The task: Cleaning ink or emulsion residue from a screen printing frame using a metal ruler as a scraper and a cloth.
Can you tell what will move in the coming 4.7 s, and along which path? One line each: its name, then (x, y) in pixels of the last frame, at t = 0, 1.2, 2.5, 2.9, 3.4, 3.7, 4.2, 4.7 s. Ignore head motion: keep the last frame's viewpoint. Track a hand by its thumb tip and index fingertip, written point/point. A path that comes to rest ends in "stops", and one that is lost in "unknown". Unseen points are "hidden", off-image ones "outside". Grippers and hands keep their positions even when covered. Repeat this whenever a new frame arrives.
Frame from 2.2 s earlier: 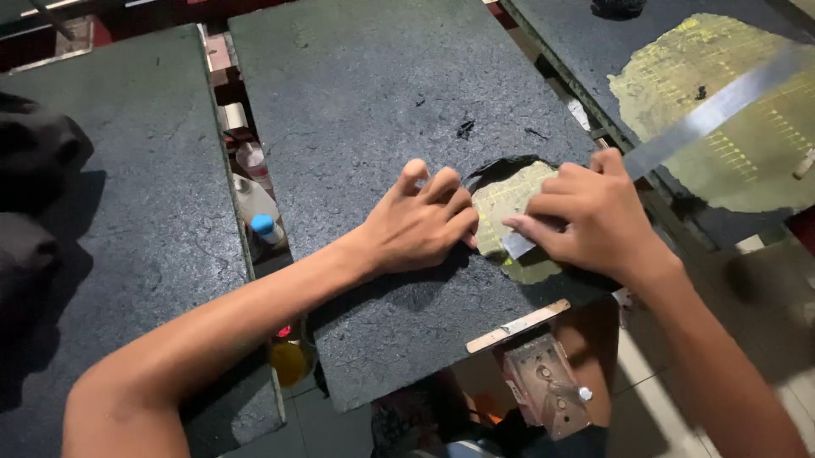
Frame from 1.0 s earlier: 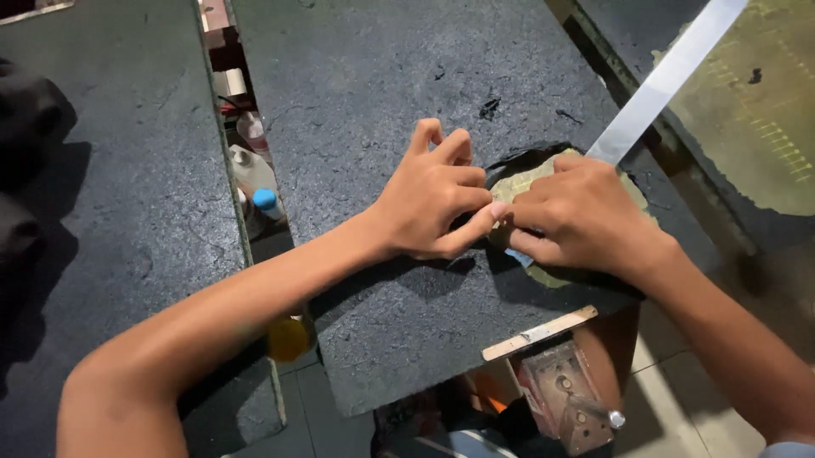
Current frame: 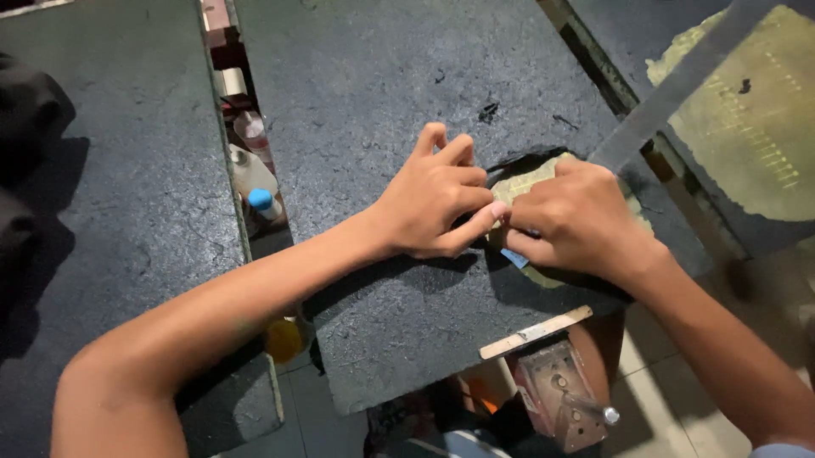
long metal ruler: (634, 131) (654, 137) (628, 145) (597, 166) (657, 139) (618, 146) (578, 135) (568, 139)
right hand: (502, 215)/(542, 233) (512, 215)/(540, 238) (512, 238)/(553, 250) (502, 244)/(546, 257) (529, 225)/(583, 254) (518, 242)/(568, 254) (509, 239)/(543, 246) (508, 260)/(552, 262)

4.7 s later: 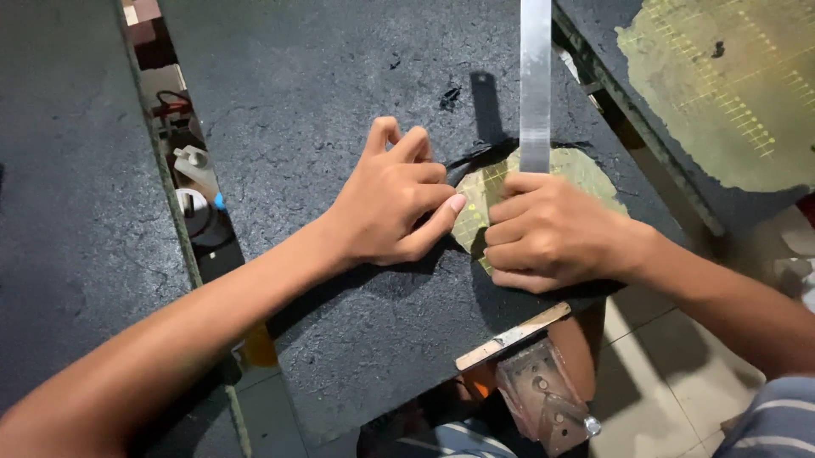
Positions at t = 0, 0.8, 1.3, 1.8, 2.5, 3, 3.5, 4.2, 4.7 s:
long metal ruler: (535, 127) (604, 186) (630, 139) (630, 149) (685, 107) (695, 116) (693, 113) (683, 118) (680, 123)
left hand: (463, 198)/(428, 219) (462, 198)/(429, 219) (466, 206)/(429, 219) (486, 263)/(518, 245) (508, 267)/(482, 274) (498, 272)/(530, 250) (517, 306)/(505, 283) (507, 273)/(495, 266) (530, 323)/(530, 292)
right hand: (479, 263)/(525, 262) (504, 239)/(545, 266) (486, 228)/(529, 258) (521, 173)/(547, 208) (533, 90)/(571, 140) (552, 84)/(583, 137) (550, 89)/(565, 138) (541, 97)/(575, 141) (537, 105)/(572, 147)

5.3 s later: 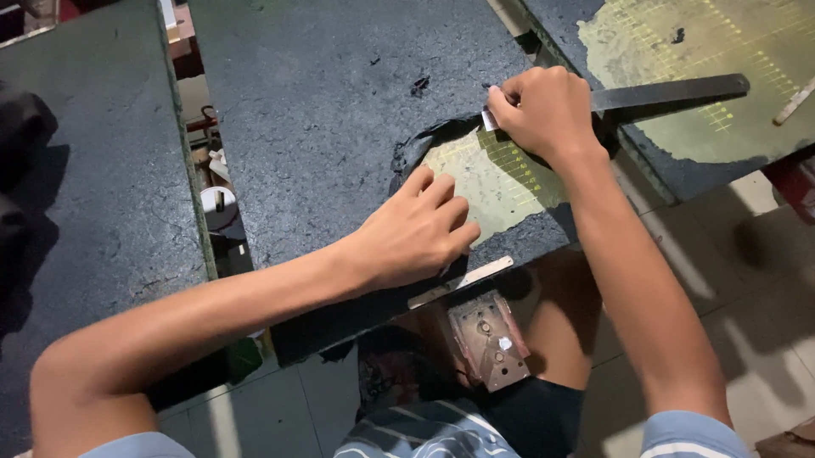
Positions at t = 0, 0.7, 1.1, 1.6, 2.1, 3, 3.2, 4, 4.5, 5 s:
left hand: (470, 238)/(455, 230) (466, 237)/(444, 233) (466, 256)/(457, 235) (473, 238)/(454, 238) (475, 236)/(455, 232) (417, 190)/(437, 191) (428, 158)/(434, 167) (448, 231)/(443, 233) (440, 224)/(441, 219) (435, 181)/(429, 181)

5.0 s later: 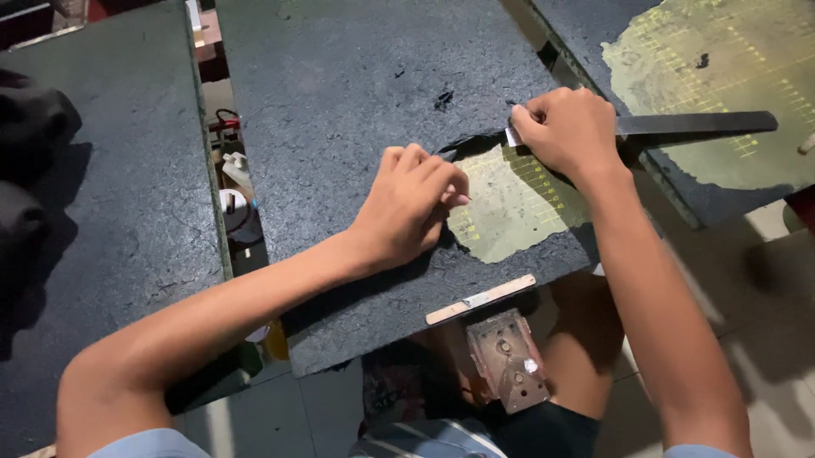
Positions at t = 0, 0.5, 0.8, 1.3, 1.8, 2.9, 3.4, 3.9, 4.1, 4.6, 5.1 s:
long metal ruler: (642, 126) (645, 123) (646, 121) (683, 96) (666, 99) (657, 100) (658, 102) (652, 103) stops
left hand: (461, 196)/(456, 195) (385, 79)/(386, 84) (400, 31)/(398, 47) (437, 61)/(421, 60) (432, 46)/(426, 62) (420, 60)/(427, 32) (448, 84)/(436, 49) (431, 62)/(436, 45) (431, 56)/(443, 48) (446, 65)/(441, 71) (438, 48)/(444, 48)
right hand: (521, 109)/(551, 138) (519, 111)/(548, 138) (516, 111)/(548, 140) (588, 58)/(589, 113) (590, 80)/(579, 120) (556, 71)/(558, 121) (555, 69)/(563, 120) stops

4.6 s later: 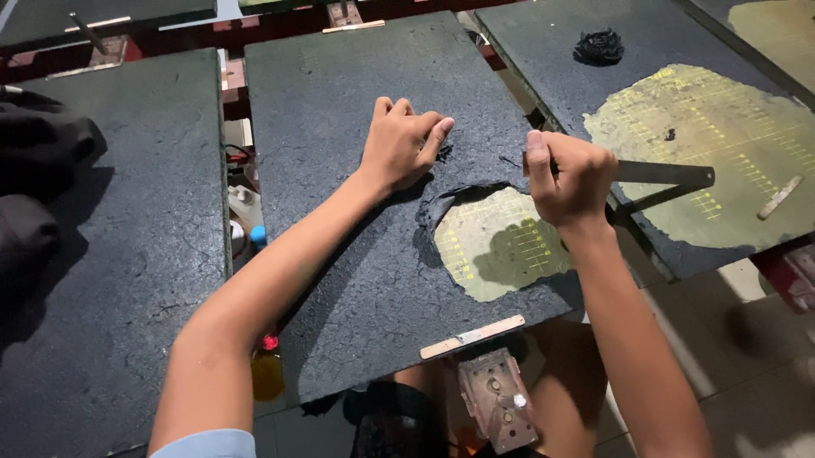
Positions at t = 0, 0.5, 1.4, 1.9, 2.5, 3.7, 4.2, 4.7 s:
long metal ruler: (621, 170) (622, 171) (612, 177) (608, 182) (610, 179) (598, 268) (569, 306) (566, 301)
left hand: (445, 124)/(440, 129) (440, 110)/(444, 110) (382, 71)/(432, 104) (479, 154)/(456, 156) (462, 207)/(436, 203) (451, 187)/(457, 144) (444, 188)/(462, 148) (436, 185)/(452, 153)
right hand: (538, 133)/(541, 178) (538, 130)/(544, 176) (515, 141)/(529, 161) (541, 150)/(526, 132) (520, 133)/(526, 135) (490, 217)/(488, 197) (463, 216)/(463, 208) (464, 211)/(465, 205)

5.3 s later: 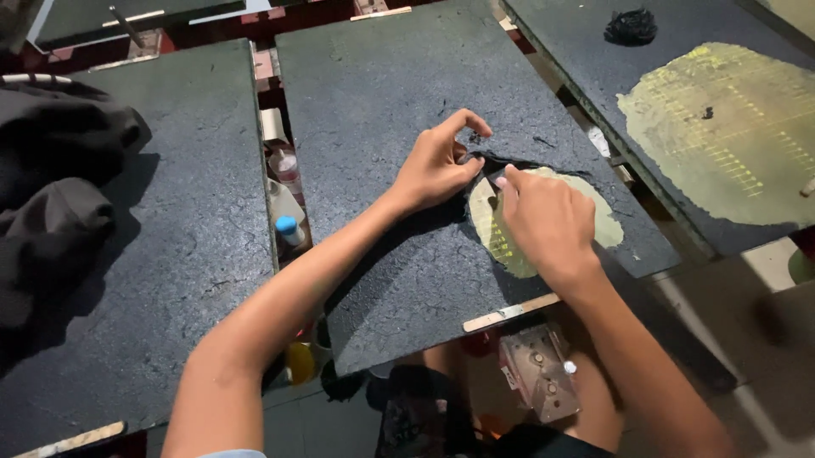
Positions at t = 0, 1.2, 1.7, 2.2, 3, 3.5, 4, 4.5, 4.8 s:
long metal ruler: (609, 277) (612, 295) (611, 275) (612, 274) (614, 279) (617, 289) (606, 278) (636, 267) (654, 263)
left hand: (476, 161)/(490, 133) (476, 167)/(466, 154) (488, 176)/(466, 153) (483, 201)/(418, 221) (468, 214)/(435, 229) stops
right hand: (506, 184)/(504, 181) (484, 220)/(491, 197) (505, 203)/(504, 197) (507, 203)/(505, 197) (504, 205)/(502, 201) (493, 210)/(490, 203) (499, 203)/(490, 202) (495, 221)/(487, 205) (507, 242)/(491, 225)

